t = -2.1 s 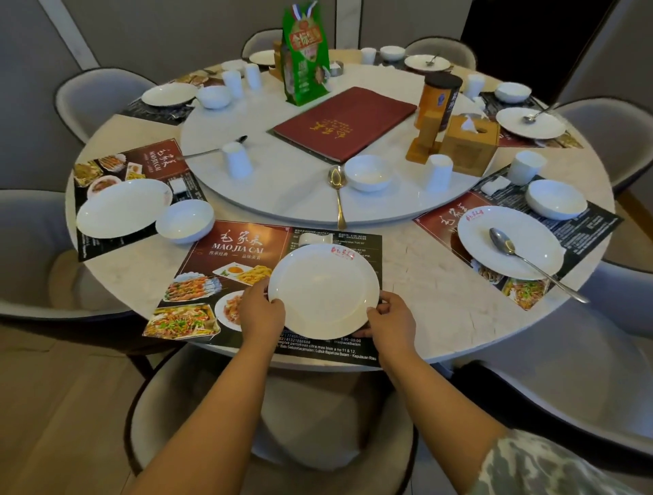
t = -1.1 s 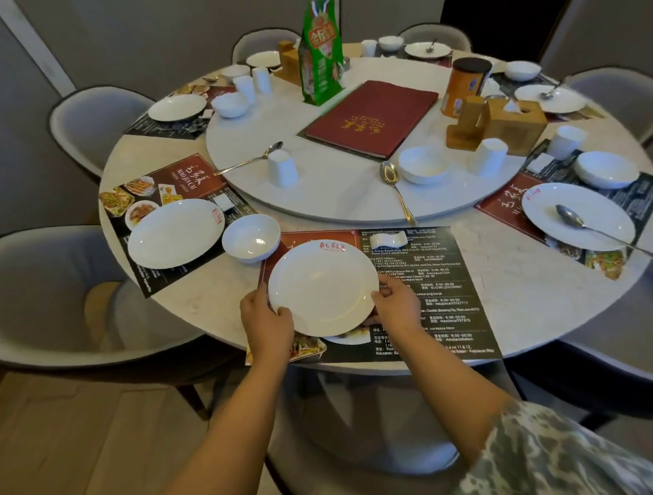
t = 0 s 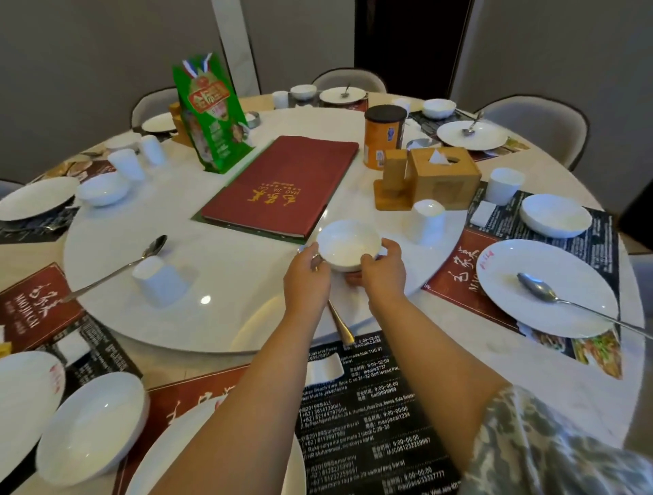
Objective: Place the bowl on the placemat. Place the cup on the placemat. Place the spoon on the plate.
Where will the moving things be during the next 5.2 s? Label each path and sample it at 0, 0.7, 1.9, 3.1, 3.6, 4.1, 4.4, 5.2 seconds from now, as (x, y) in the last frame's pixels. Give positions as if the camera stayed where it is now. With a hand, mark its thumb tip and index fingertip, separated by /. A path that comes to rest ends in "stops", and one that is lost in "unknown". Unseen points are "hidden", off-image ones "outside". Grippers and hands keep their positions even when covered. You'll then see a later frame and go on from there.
small white bowl: (349, 245) (368, 392) (372, 452) stops
small white cup: (428, 220) (428, 220) (428, 220) (400, 275) (389, 341) (384, 340) (397, 338) (397, 338)
long metal spoon: (335, 314) (335, 314) (335, 314) (335, 314) (335, 314) (335, 314) (322, 280) (297, 296)
left hand: (322, 262)/(324, 241) (319, 378)/(324, 366) (390, 277)/(399, 267) (363, 269)/(375, 273) (360, 329)/(384, 335) (332, 326)/(340, 321) (278, 344)/(275, 320) (261, 355)/(265, 332)
right hand: (364, 257)/(381, 240) (412, 400)/(408, 362) (426, 270)/(437, 244) (411, 294)/(425, 251) (392, 372)/(399, 318) (377, 350)/(390, 297) (340, 286)/(326, 286) (305, 307)/(301, 296)

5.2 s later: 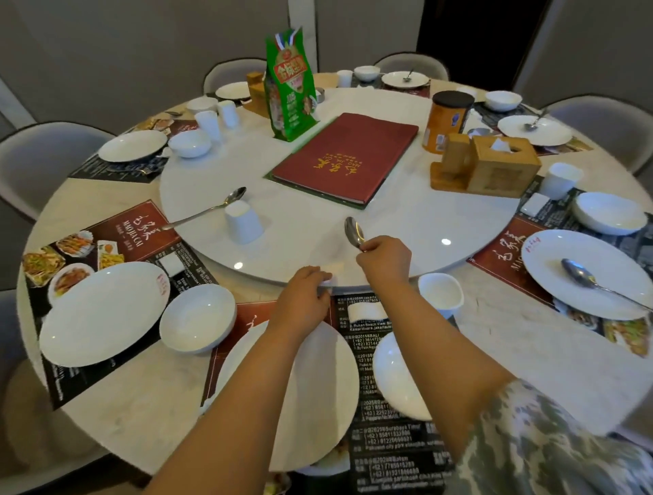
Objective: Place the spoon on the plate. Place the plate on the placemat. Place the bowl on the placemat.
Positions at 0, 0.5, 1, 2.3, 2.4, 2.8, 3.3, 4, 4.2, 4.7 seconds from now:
long metal spoon: (362, 245) (308, 383) (300, 408) (305, 422) stops
white plate with red lettering: (104, 312) (104, 312) (104, 312) (101, 312) (103, 311) (86, 264) (84, 257) (78, 255) stops
small white bowl: (198, 317) (198, 317) (198, 317) (198, 317) (198, 317) (198, 317) (198, 317) (198, 317) (198, 317) (145, 310)
left hand: (326, 288)/(330, 272) (262, 389)/(271, 379) (245, 419)/(259, 408) (46, 323)/(55, 291) (49, 322)/(57, 290) (35, 278)/(42, 255) (36, 270)/(43, 251) (92, 301)/(101, 297) (123, 306)/(138, 300) (107, 283)/(125, 269)
right hand: (367, 255)/(363, 247) (324, 407)/(316, 385) (312, 424)/(309, 406) (110, 349)/(142, 333) (113, 349)/(139, 333) (102, 289)/(126, 273) (100, 278)/(125, 264) (156, 345)/(187, 357) (177, 341)/(213, 349) (142, 335)/(166, 327)

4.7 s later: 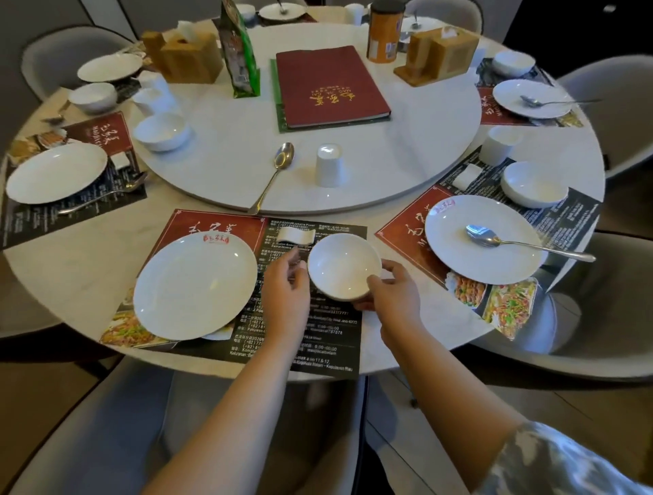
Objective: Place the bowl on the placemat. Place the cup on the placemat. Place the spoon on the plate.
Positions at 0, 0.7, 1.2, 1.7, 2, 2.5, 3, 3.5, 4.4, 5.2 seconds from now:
small white bowl: (344, 266) (303, 290) (308, 291) stops
small white cup: (329, 165) (329, 165) (329, 165) (331, 152) (331, 173) (341, 223) (344, 226) (336, 225) (347, 231) (347, 231)
long metal spoon: (273, 177) (273, 177) (273, 177) (273, 177) (273, 177) (273, 177) (273, 177) (273, 177) (273, 177) (246, 229)
left hand: (302, 262)/(299, 246) (266, 288)/(262, 263) (301, 191)/(308, 183) (300, 172)/(302, 165) (306, 180)/(308, 182) (308, 215)/(312, 204) (298, 222)/(307, 209) (222, 231)/(233, 218) (214, 204)/(229, 192) (170, 249)/(185, 242)
right hand: (371, 278)/(378, 262) (332, 299)/(333, 278) (328, 179)/(326, 161) (319, 156)/(325, 128) (331, 176)/(347, 153) (341, 243)/(352, 210) (336, 241)/(355, 204) (323, 231)/(327, 207) (263, 205)/(261, 200) (228, 255)/(225, 246)

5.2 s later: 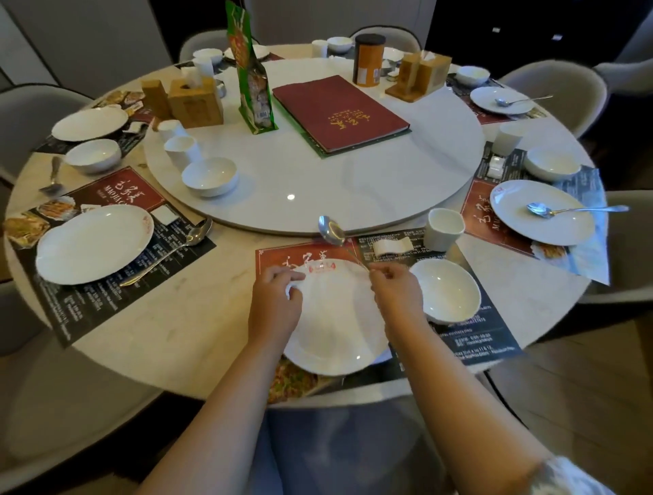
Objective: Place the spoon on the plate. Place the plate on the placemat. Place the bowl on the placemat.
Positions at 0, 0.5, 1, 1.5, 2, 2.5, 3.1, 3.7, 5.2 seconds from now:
long metal spoon: (352, 250) (347, 331) (347, 331) (368, 335) stops
white plate with red lettering: (95, 243) (95, 243) (95, 243) (95, 243) (95, 243) (97, 244) (81, 222) (72, 212) (60, 210)
small white bowl: (210, 177) (210, 177) (210, 177) (210, 177) (210, 177) (210, 177) (210, 177) (210, 177) (110, 248)
left hand: (293, 286)/(305, 276) (290, 348)/(300, 333) (283, 377)/(298, 364) (173, 373)/(196, 355) (29, 317)/(38, 310) (39, 255)/(37, 238) (15, 230)/(25, 220) (27, 216)/(22, 201) (64, 235)/(75, 223)
right hand: (374, 273)/(363, 266) (387, 365)/(374, 356) (379, 388)/(376, 366) (253, 377)/(238, 367) (104, 322)/(87, 316) (118, 249)/(136, 228) (119, 218)/(121, 205) (122, 208)/(119, 198) (116, 253)/(136, 232)

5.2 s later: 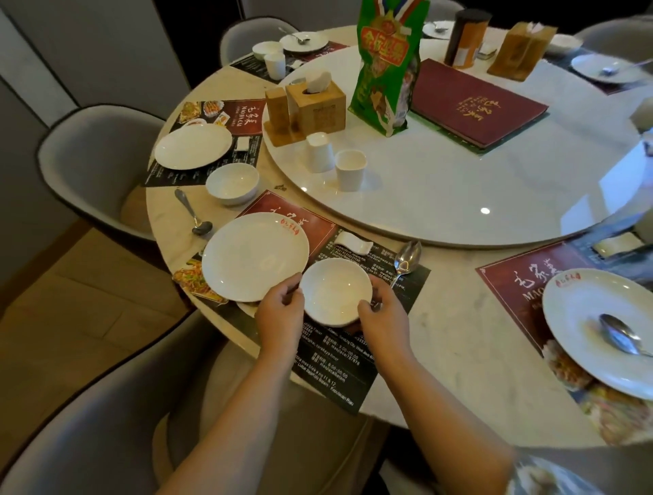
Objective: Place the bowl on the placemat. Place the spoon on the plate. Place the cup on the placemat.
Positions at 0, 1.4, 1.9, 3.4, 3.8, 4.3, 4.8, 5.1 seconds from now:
long metal spoon: (398, 274) (395, 274) (292, 246) (250, 268) stops
small white cup: (351, 169) (351, 169) (351, 169) (351, 169) (351, 169) (353, 170) (386, 222) (401, 252)
left hand: (300, 287)/(299, 271) (344, 263)/(353, 254) (282, 274)/(286, 281) (271, 256)/(276, 246) (324, 197)/(326, 186) (339, 180)/(342, 160) (350, 220)/(370, 211) (372, 245)/(389, 239)
right hand: (362, 299)/(369, 271) (391, 276)/(392, 276) (290, 259)/(292, 259) (320, 246)/(308, 242) (349, 198)/(366, 170) (351, 181)/(366, 151) (381, 233)/(406, 202) (396, 267)/(423, 234)

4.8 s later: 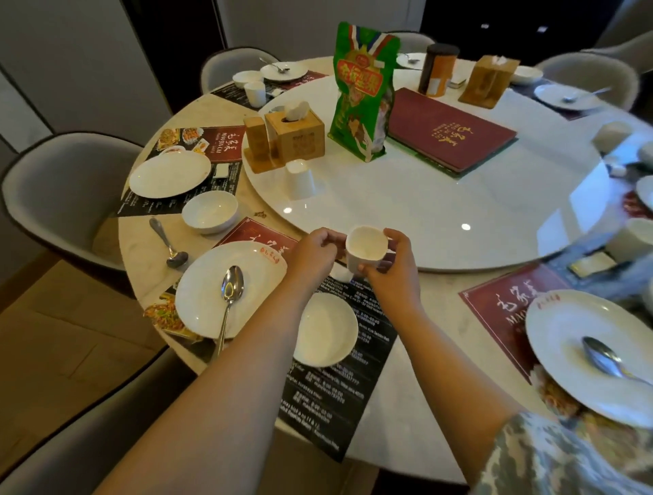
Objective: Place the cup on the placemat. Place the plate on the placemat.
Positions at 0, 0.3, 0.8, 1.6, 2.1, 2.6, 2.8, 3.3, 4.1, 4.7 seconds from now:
small white cup: (366, 250) (383, 280) (388, 287) (389, 291) (389, 291) (389, 291) (389, 291) (389, 291) (389, 291) hidden
white plate with red lettering: (169, 173) (169, 173) (169, 173) (169, 173) (169, 173) (169, 173) (169, 173) (169, 173) (170, 168) (189, 139)
left hand: (330, 250)/(350, 240) (353, 275)/(370, 268) (353, 285)/(373, 274) (205, 336)/(228, 322) (85, 309)/(102, 294) (56, 245)/(68, 238) (57, 224)/(65, 216) (112, 166)/(123, 163) (152, 155)/(168, 147) (172, 129)/(184, 122)
right hand: (362, 262)/(386, 229) (378, 295)/(405, 261) (379, 303)/(412, 269) (264, 382)/(272, 357) (149, 342)/(154, 318) (89, 264)/(95, 248) (93, 238)/(101, 225) (145, 183)/(153, 175) (162, 189)/(180, 185) (186, 157)/(203, 151)

